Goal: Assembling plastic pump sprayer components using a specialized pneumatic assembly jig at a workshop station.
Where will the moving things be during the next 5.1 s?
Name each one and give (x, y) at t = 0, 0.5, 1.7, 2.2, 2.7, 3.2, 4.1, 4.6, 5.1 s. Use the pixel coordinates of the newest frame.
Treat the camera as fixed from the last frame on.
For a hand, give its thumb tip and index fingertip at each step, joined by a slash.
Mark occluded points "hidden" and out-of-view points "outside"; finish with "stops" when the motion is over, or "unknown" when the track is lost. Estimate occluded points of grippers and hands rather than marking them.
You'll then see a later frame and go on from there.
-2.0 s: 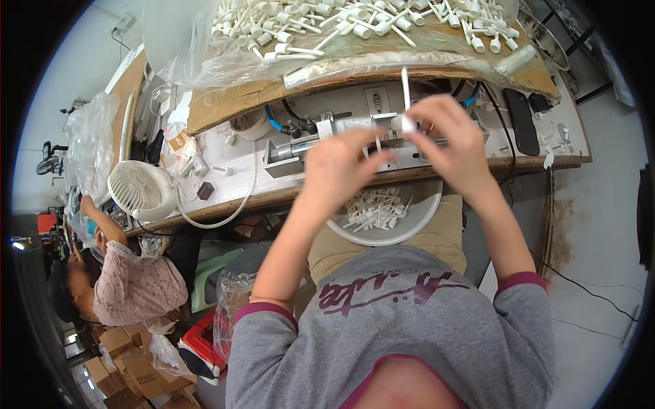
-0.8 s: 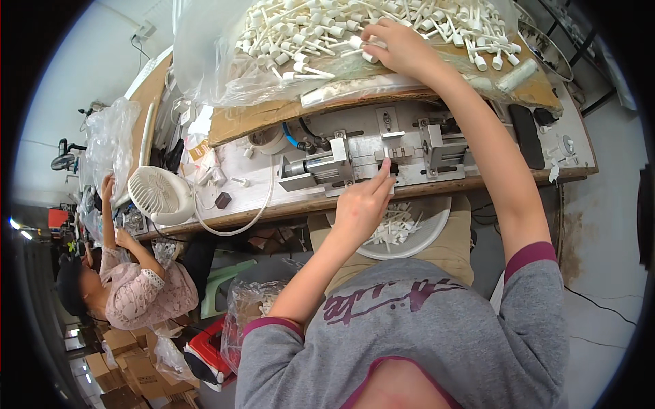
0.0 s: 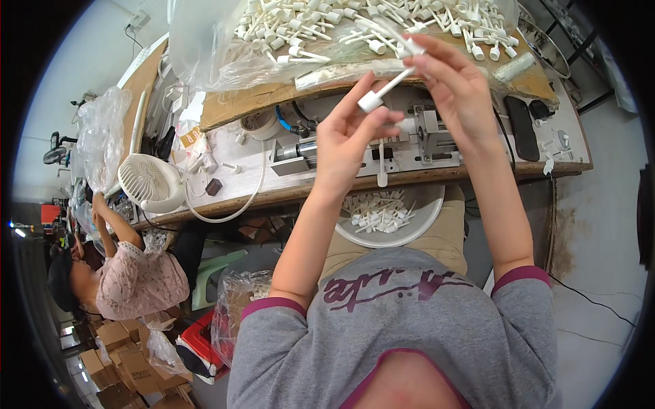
white plastic pump stem: (385, 90) (378, 143) hidden hidden hidden hidden hidden hidden hidden
white plastic pump stem: (401, 40) (418, 87) (388, 141) (381, 137) (381, 152) hidden hidden hidden hidden
white plastic pump stem: hidden (418, 94) (351, 158) (360, 144) (365, 155) (384, 148) (380, 137) hidden hidden
white plastic pump stem: hidden hidden hidden hidden hidden (415, 49) (425, 145) (379, 152) (380, 139)
white plastic pump stem: hidden hidden hidden hidden hidden (430, 54) (438, 154) (422, 140) (413, 145)
left hand: (386, 114)/(369, 77) (379, 178)/(386, 159) (356, 164)/(367, 159) (363, 176)/(357, 142) (369, 180)/(367, 164) (383, 181)/(387, 164) (383, 177)/(385, 158) (385, 179)/(385, 162) (388, 170)/(385, 150)
right hand: (424, 60)/(414, 38) (429, 112)/(431, 88) (397, 178)/(391, 164) (393, 172)/(388, 159) (416, 72)/(410, 52) (431, 53)/(417, 42) (436, 147)/(427, 135) (412, 159)/(417, 127) (413, 174)/(416, 157)

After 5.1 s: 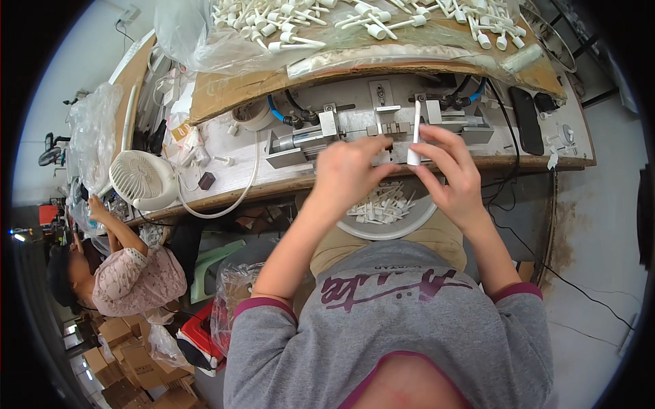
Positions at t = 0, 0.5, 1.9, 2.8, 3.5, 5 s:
white plastic pump stem: (416, 136) (381, 127) (380, 124) hidden hidden hidden
white plastic pump stem: hidden hidden (351, 116) (381, 133) hidden hidden
white plastic pump stem: hidden hidden hidden hidden (397, 117) (381, 133)
white plastic pump stem: hidden hidden hidden hidden (414, 112) (451, 175)
white plastic pump stem: hidden hidden hidden hidden (429, 125) (473, 145)
left hand: (388, 162)/(385, 141) (281, 41)/(293, 32) (352, 140)/(350, 104) (383, 173)/(383, 156) (397, 158)/(401, 138) (385, 170)/(387, 153)
right hand: (415, 168)/(419, 149) (395, 163)/(388, 151) (389, 160)/(390, 155) (369, 32)/(372, 16) (403, 117)/(393, 127) (458, 128)/(441, 152)

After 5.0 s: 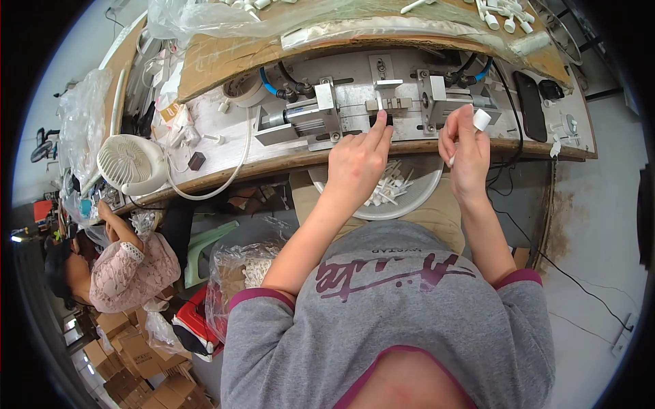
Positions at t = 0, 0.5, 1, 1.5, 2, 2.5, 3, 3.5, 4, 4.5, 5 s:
white plastic pump stem: (454, 153) hidden hidden hidden hidden (407, 180) (409, 192) (379, 110) (384, 110) hidden hidden
white plastic pump stem: (478, 124) (453, 125) hidden hidden hidden (415, 178) (427, 193) (435, 168) (433, 150) (378, 109) (382, 103)
white plastic pump stem: (416, 5) (416, 5) (416, 5) (416, 5) (416, 5) (416, 5) (416, 5) (416, 5) (416, 5) (416, 5) outside
left hand: (384, 147)/(387, 129) (396, 150)/(394, 112) (377, 150)/(381, 123) (347, 170)/(361, 161) (347, 210)/(357, 200) (371, 210)/(378, 195) (397, 221)/(400, 200) (382, 144)/(385, 126) (402, 165)/(406, 135) (382, 146)/(383, 131) (389, 145)/(389, 126)
right hand: (463, 105)/(444, 130) (422, 121)/(433, 137) (419, 171)/(419, 162) (425, 182)/(421, 177) (396, 149)/(397, 136) (402, 187)/(405, 189) (404, 199)/(404, 201) (436, 159)/(426, 157) (433, 142)/(432, 148) (442, 0)/outside (426, 17)/(429, 3)

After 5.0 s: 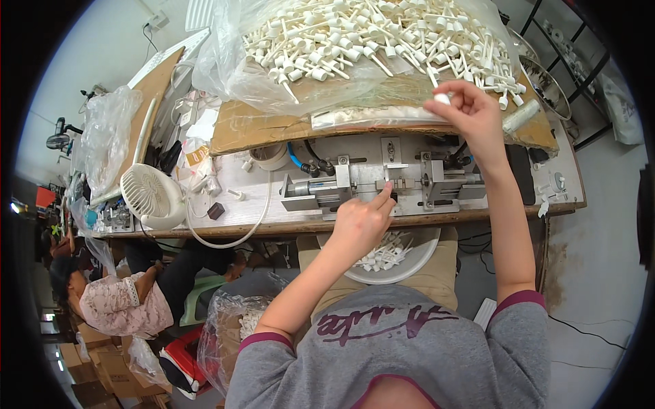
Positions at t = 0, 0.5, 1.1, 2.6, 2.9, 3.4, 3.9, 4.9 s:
white plastic pump stem: (438, 89) (394, 178) (386, 180) hidden hidden hidden hidden hidden
white plastic pump stem: hidden hidden (335, 67) (386, 183) (386, 181) (387, 212) hidden hidden
white plastic pump stem: hidden hidden hidden hidden (415, 68) (403, 132) (386, 188) hidden
white plastic pump stem: hidden hidden hidden hidden hidden (418, 116) (435, 176) (385, 180)
white plastic pump stem: hidden hidden hidden hidden hidden (445, 129) (451, 182) (428, 192)
left hand: (391, 219)/(393, 202) (328, 47)/(312, 40) (343, 72)/(331, 51) (389, 218)/(389, 204) (390, 219)/(390, 203) (394, 165)/(383, 124) (386, 222)/(388, 209) (386, 219)/(390, 202)
right hand: (430, 107)/(434, 92) (400, 215)/(398, 203) (393, 212)/(392, 206) (410, 90)/(405, 76) (416, 64)/(421, 64) (442, 100)/(436, 106) (454, 158)/(444, 155) (432, 187)/(426, 179)

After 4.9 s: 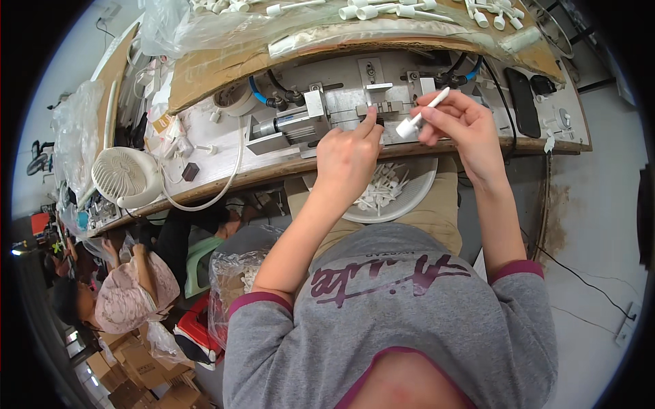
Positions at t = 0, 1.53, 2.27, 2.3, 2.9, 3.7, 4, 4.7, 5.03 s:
white plastic pump stem: (369, 106) (365, 155) hidden hidden hidden hidden hidden hidden hidden
white plastic pump stem: (422, 115) (381, 108) (375, 108) (374, 107) hidden hidden hidden hidden hidden
white plastic pump stem: hidden hidden (318, 1) (318, 4) (372, 110) hidden hidden hidden hidden
white plastic pump stem: hidden hidden hidden hidden hidden (389, 118) (372, 107) hidden hidden
white plastic pump stem: hidden hidden hidden hidden hidden (403, 53) (420, 80) (383, 129) (373, 105)
white plastic pump stem: hidden hidden hidden hidden hidden (425, 112) (482, 89) (471, 87) (451, 89)
left hand: (375, 150)/(378, 130) (344, 5)/outside (341, 8)/outside (344, 18)/(332, 3) (377, 149)/(377, 133) (385, 151)/(388, 126) (376, 147)/(378, 131) (388, 163)/(386, 140) (382, 146)/(380, 129)
right hand: (426, 108)/(418, 100) (395, 143)/(389, 129) (381, 145)/(380, 130) (382, 147)/(380, 128) (381, 5)/outside (414, 97)/(399, 74) (447, 74)/(447, 63) (447, 79)/(433, 73) (478, 82)/(433, 68)

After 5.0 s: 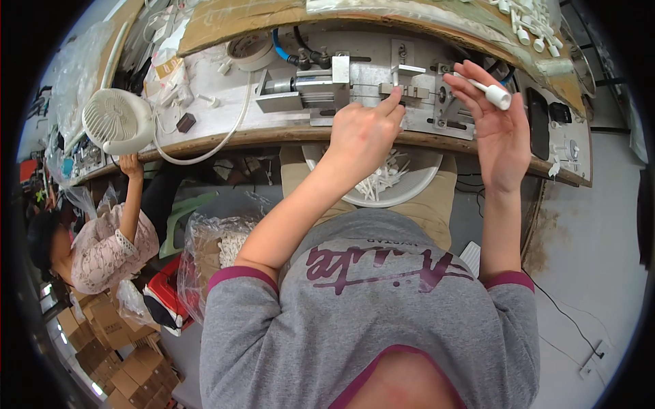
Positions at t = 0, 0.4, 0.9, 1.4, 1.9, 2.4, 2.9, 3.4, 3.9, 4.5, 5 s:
white plastic pump stem: (396, 87) (393, 104) hidden hidden hidden hidden hidden hidden hidden hidden hidden
white plastic pump stem: (485, 90) (433, 107) (395, 91) (393, 83) hidden hidden hidden hidden hidden hidden hidden
white plastic pump stem: hidden hidden hidden outside outside (456, 32) (396, 93) (396, 98) hidden hidden hidden
white plastic pump stem: hidden hidden hidden hidden outside outside outside (361, 45) (392, 93) (399, 108) hidden
white plastic pump stem: hidden hidden hidden hidden hidden hidden hidden hidden outside (379, 64) (394, 88)
bunch of white plastic pump stems: hidden hidden hidden hidden hidden hidden hidden hidden hidden (417, 79) (445, 95)
left hand: (395, 130)/(397, 112) (407, 91)/(396, 66) outside outside (388, 133)/(393, 113) (397, 130)/(398, 110) outside (372, 78)/(369, 51) (388, 134)/(393, 119) (377, 77)/(386, 70) (382, 107)/(387, 87)
right hand: (514, 91)/(470, 65) (430, 131)/(435, 113) (399, 129)/(400, 121) (398, 125)/(398, 115) (461, 5)/outside (445, 52)/(454, 37) (398, 132)/(397, 119) (403, 46)/(414, 31) outside (437, 83)/(439, 73) (450, 89)/(456, 81)

